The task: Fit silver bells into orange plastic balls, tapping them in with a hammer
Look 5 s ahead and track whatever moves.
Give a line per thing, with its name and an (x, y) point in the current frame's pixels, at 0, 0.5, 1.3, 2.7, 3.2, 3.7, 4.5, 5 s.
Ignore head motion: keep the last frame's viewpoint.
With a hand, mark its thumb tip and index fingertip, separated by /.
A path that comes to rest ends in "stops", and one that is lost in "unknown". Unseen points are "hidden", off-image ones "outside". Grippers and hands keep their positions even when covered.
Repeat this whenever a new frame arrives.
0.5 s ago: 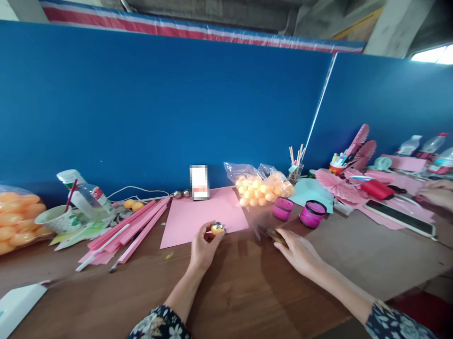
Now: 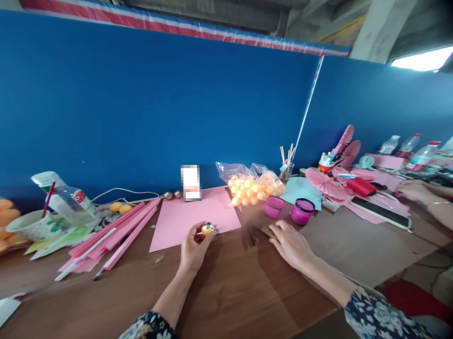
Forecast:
wooden-handled claw hammer: (301, 256) (302, 246) stops
orange plastic ball with silver bell: (207, 229) (199, 227) (197, 227) (201, 228) stops
left hand: (214, 232)/(207, 223) (205, 228)/(199, 221) (203, 227)/(196, 221) (207, 229)/(199, 220) (205, 228)/(198, 218) (205, 228)/(198, 218) (208, 230)/(201, 218) (208, 230)/(201, 220)
right hand: (274, 238)/(270, 230) (273, 231)/(268, 221) (217, 228)/(211, 227) (220, 222)/(214, 223) stops

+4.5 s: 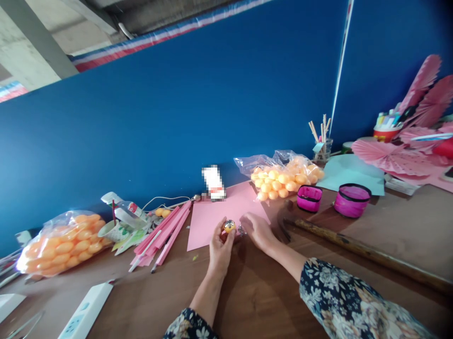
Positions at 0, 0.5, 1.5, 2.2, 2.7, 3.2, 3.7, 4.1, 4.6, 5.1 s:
right hand: (245, 223)/(241, 223) (243, 222)/(240, 223) (235, 228)/(234, 230) stops

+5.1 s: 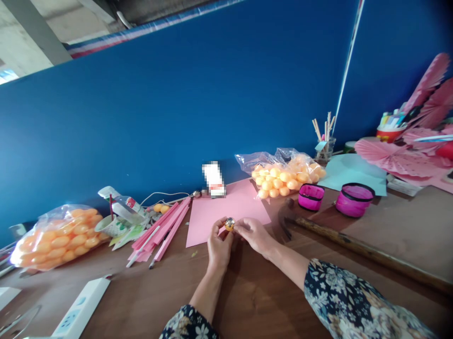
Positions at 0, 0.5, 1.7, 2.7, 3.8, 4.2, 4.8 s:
right hand: (234, 226)/(233, 229) (235, 226)/(234, 229) (234, 227)/(236, 229) (234, 227)/(237, 230) (235, 228)/(236, 220) stops

